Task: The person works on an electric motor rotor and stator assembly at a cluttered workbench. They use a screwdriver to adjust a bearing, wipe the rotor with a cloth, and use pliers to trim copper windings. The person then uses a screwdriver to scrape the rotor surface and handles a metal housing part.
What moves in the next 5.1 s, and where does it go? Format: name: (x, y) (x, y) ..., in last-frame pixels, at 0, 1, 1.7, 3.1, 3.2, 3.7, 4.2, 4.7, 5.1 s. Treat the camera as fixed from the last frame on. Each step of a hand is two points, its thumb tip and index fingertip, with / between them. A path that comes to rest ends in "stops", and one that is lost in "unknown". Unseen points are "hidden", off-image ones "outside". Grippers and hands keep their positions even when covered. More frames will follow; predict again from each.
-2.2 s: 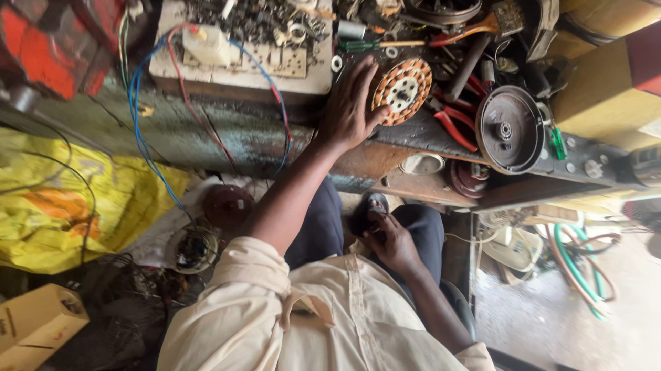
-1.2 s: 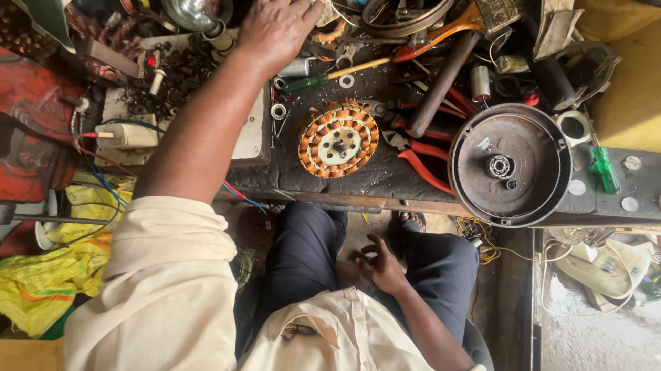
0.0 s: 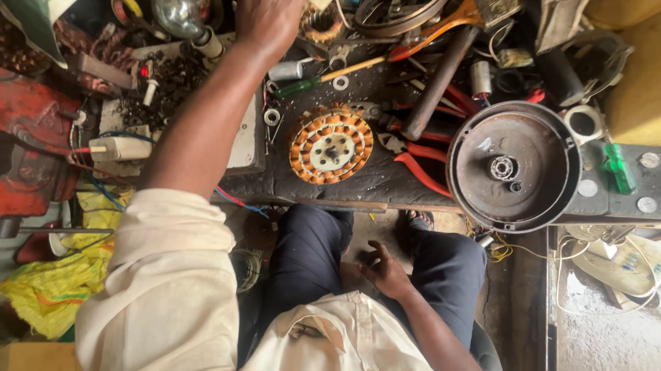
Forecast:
dirty cloth rag: hidden (166, 72) (334, 299) (362, 332) (356, 334) (322, 293) (316, 303) (346, 326) (372, 321)
right hand: (360, 267)/(369, 241) (373, 271)/(377, 249) (340, 316)/(352, 270) (395, 349)/(350, 316) (388, 352)/(334, 313) (334, 361)/(312, 308) (301, 357)/(296, 323) (317, 343)/(329, 311) (383, 328)/(392, 289)

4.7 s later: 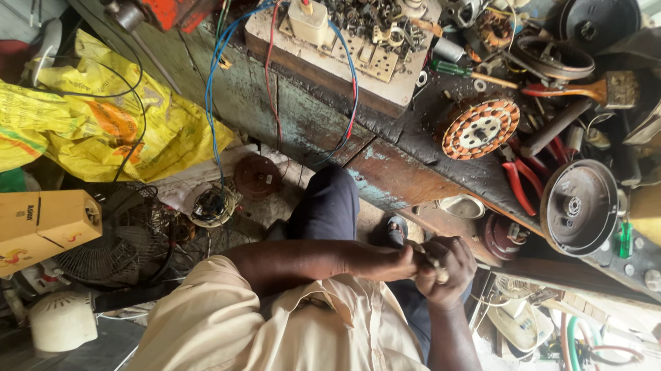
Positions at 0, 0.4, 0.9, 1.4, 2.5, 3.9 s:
dirty cloth rag: (432, 264) (478, 264) (441, 238) (481, 237) (473, 231) (469, 264)
left hand: (405, 250)/(433, 282) (415, 249)/(452, 278) (431, 261)/(442, 251) (436, 258)/(461, 216) (442, 228)/(446, 215) (394, 314)/(440, 280)
right hand: (429, 262)/(428, 244) (494, 274)/(502, 251) (416, 250)/(425, 236) (477, 238)/(459, 221) (479, 262)/(424, 226) (510, 274)/(485, 258)

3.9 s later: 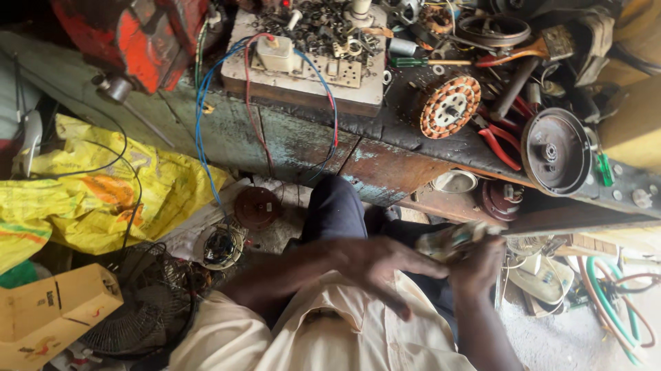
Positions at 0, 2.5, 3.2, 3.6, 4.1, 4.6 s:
dirty cloth rag: (452, 242) hidden (574, 34) stops
metal rotor with shaft: hidden hidden hidden hidden outside (568, 50)
left hand: (401, 307)/(436, 262) outside outside outside outside outside
right hand: (499, 238)/(473, 229) outside outside unknown

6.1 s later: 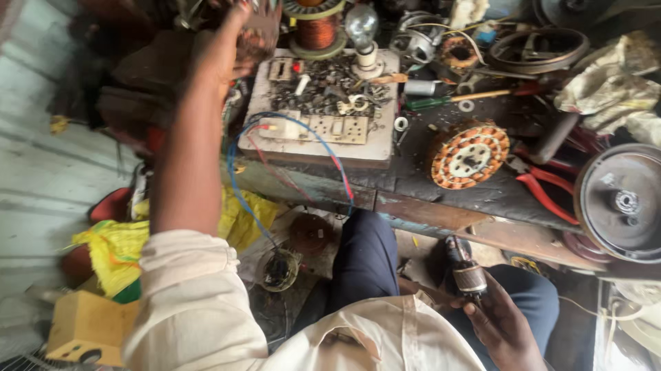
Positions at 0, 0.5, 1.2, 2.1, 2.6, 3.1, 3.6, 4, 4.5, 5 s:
metal rotor with shaft: (469, 278) (410, 276) (390, 262) (393, 267) (394, 268) (394, 265) (393, 263) (397, 270) (406, 274) (410, 280)
square stator with frayed copper windings: (258, 31) (300, 127) (367, 206) (381, 237) (380, 243) (381, 239) (381, 240) (384, 246) (394, 250) (397, 253)
left hand: (242, 13)/(251, 33) (246, 146)/(319, 123) (317, 212)/(376, 196) (342, 240)/(376, 234) (350, 260)/(388, 234) (350, 250)/(388, 228) (350, 256)/(389, 233) (351, 255)/(384, 220) (363, 272)/(380, 230) (365, 269)/(387, 239)
right hand: (470, 312)/(474, 272) (431, 319)/(423, 263) (402, 299)/(407, 249) (395, 297)/(417, 264) (396, 295)/(419, 270) (395, 290)/(415, 267) (392, 287)/(415, 265) (396, 292)/(417, 268) (402, 297)/(426, 276) (404, 297)/(431, 279)

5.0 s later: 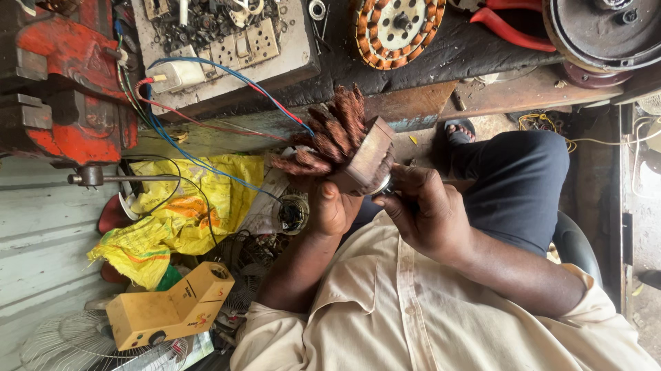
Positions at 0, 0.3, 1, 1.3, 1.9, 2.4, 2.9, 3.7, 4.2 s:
metal rotor with shaft: (378, 180) (385, 185) (444, 221) (457, 243) (460, 247) (456, 238) (466, 240) (461, 240) (462, 257)
square stator with frayed copper windings: (360, 158) (364, 164) (429, 225) (436, 233) (442, 235) (444, 229) (449, 233) (489, 246) (509, 267)
left hand: (330, 189)/(348, 147) (339, 204)/(347, 153) (426, 268)/(396, 184) (430, 272)/(403, 198) (431, 249)/(411, 199) (435, 273)/(404, 187) (442, 280)/(415, 197) (474, 286)/(465, 212) (490, 296)/(510, 232)
right hand: (379, 200)/(399, 170) (391, 208)/(409, 178) (454, 190)/(431, 170) (467, 199)/(448, 180) (462, 201)/(447, 183) (463, 202)/(448, 185) (458, 202)/(444, 185) (446, 212)/(433, 195) (454, 223)/(441, 207)

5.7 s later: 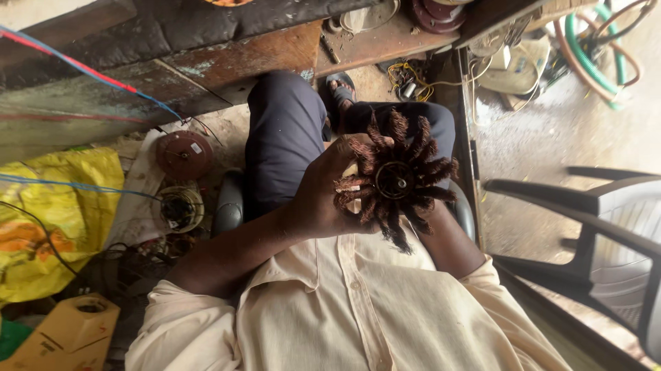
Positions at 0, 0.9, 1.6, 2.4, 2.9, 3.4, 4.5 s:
metal rotor with shaft: (395, 180) hidden (66, 54) (52, 68) (54, 83) (47, 88) (131, 94)
square stator with frayed copper windings: (393, 179) (308, 123) (61, 23) (42, 29) (33, 41) (31, 41) (95, 56)
left hand: (387, 221)/(376, 151) (321, 164)/(306, 130) outside (2, 109)/outside outside/(50, 3) outside/(60, 2) (39, 130)/(120, 24)
right hand: (387, 151)/(385, 137) (323, 168)/(319, 151) (184, 126)/(215, 109) (195, 148)/(217, 124) (184, 172)/(188, 130) (191, 175)/(175, 126) (191, 139)/(210, 167)

